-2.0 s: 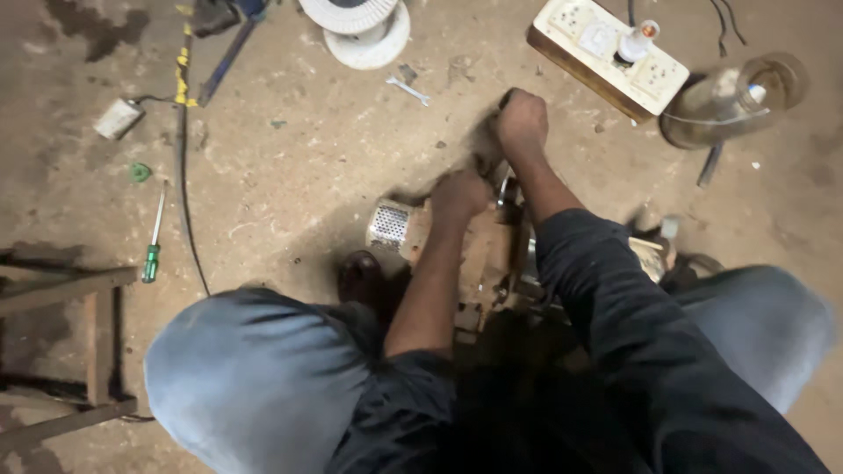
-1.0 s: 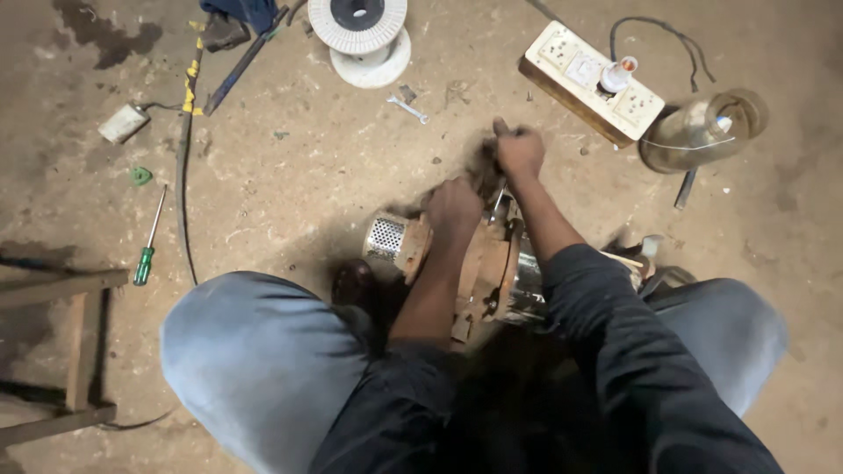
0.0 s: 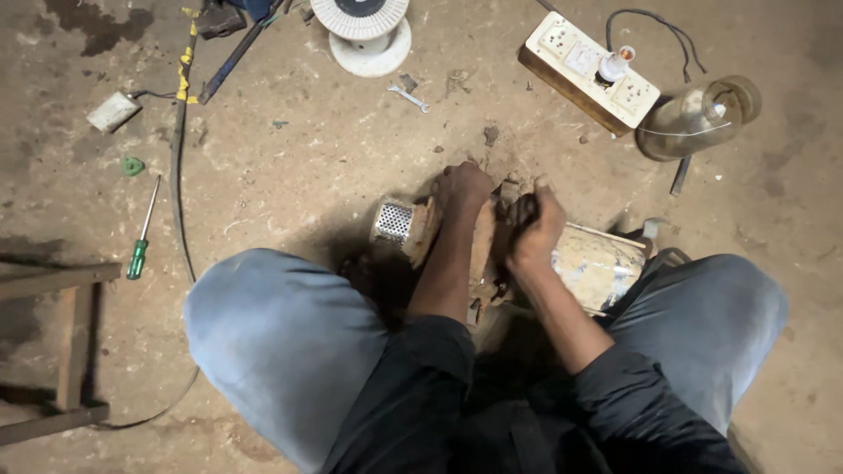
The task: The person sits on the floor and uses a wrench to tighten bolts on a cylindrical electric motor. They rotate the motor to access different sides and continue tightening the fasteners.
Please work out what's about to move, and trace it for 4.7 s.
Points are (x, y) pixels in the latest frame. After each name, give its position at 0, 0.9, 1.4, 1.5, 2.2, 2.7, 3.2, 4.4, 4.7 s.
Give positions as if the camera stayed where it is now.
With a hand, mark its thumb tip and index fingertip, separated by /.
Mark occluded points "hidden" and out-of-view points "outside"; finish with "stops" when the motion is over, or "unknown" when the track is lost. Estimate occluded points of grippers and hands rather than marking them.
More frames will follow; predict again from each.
rusty cylindrical electric pump motor: (520, 255) (511, 260) (506, 252) (502, 254) (502, 250) (501, 241) (515, 243) (511, 244) (511, 249)
silver open-ended wrench: hidden (511, 216) hidden hidden hidden hidden (508, 273) (493, 261) (490, 260)
right hand: (544, 186)/(532, 215) (544, 218)/(526, 242) (498, 131)/(487, 125) (504, 127)/(504, 143) (490, 119)/(501, 121) (490, 103)/(502, 115) (557, 205)/(548, 237) (530, 189)/(525, 217) (518, 182)/(511, 211)

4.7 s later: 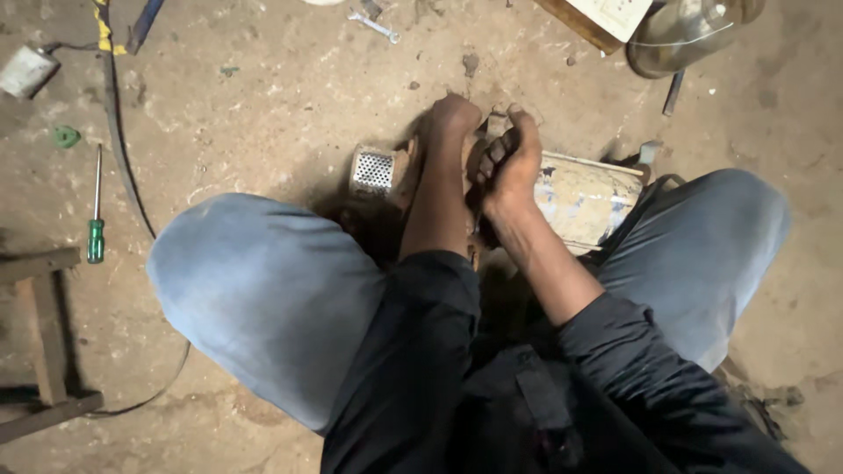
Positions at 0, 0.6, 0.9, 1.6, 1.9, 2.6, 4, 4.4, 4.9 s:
rusty cylindrical electric pump motor: (507, 188) (496, 187) (504, 183) (516, 196) (518, 196) (496, 194) (532, 33) (533, 32) (528, 28)
silver open-ended wrench: (490, 199) (480, 199) (476, 198) (461, 240) (456, 253) hidden hidden hidden (522, 172)
left hand: (471, 112)/(463, 111) (466, 115)/(459, 121) (457, 104)/(450, 113) (473, 103)/(466, 102) (481, 93)/(473, 92) (337, 240)/(352, 237) outside outside outside
right hand: (515, 107)/(509, 141) (469, 116)/(466, 96) (472, 107)/(478, 90) (464, 284)/(471, 276) (444, 282)/(446, 281) (448, 279)/(450, 276) (538, 83)/(552, 76) (555, 132)/(551, 138) (701, 21)/(680, 19)

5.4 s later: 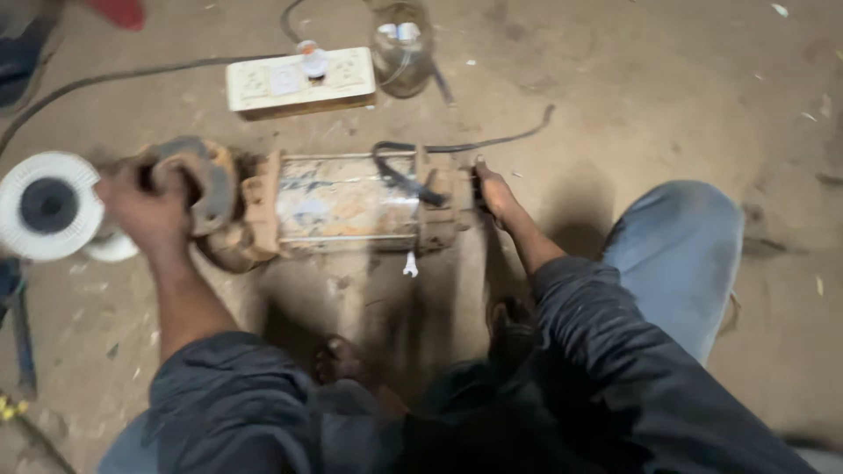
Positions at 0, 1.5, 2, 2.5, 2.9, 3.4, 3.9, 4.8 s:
rusty cylindrical electric pump motor: (314, 200) (330, 227) stops
left hand: (167, 175)/(146, 167) outside/(634, 473) (511, 436)/(518, 431) (537, 423)/(497, 394) (424, 469)/(409, 448) outside/(368, 456) (313, 401)/(314, 355) (161, 248)/(271, 269)
right hand: (474, 167)/(463, 180) (491, 190)/(489, 191) (472, 175)/(475, 183) (464, 200)/(464, 193) (464, 180)/(470, 190) (457, 181)/(460, 185) (457, 178)/(463, 185) (457, 192)/(459, 190)

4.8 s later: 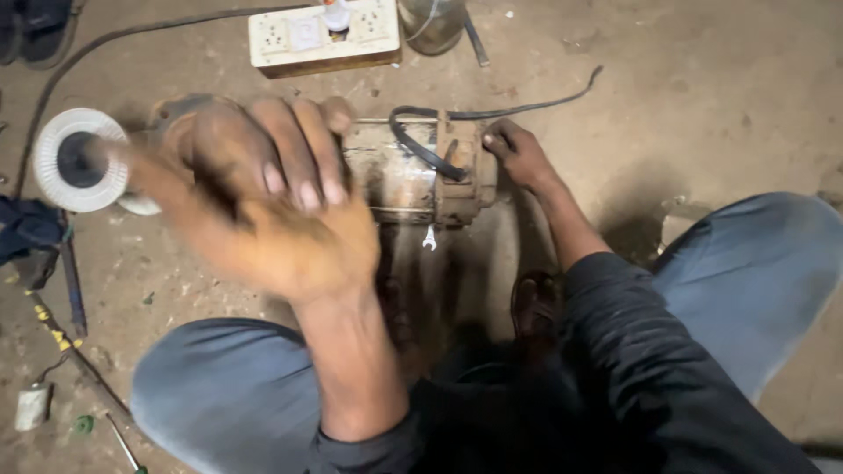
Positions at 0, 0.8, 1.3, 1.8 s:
rusty cylindrical electric pump motor: (350, 167) (325, 160) (337, 147) (330, 162)
left hand: (142, 159)/(264, 195) (394, 131)/(383, 129) (423, 142)/(402, 126) (419, 134)/(397, 115)
right hand: (486, 139)/(488, 137) (501, 150)/(503, 134) (465, 120)/(460, 103) (477, 147)/(458, 139)

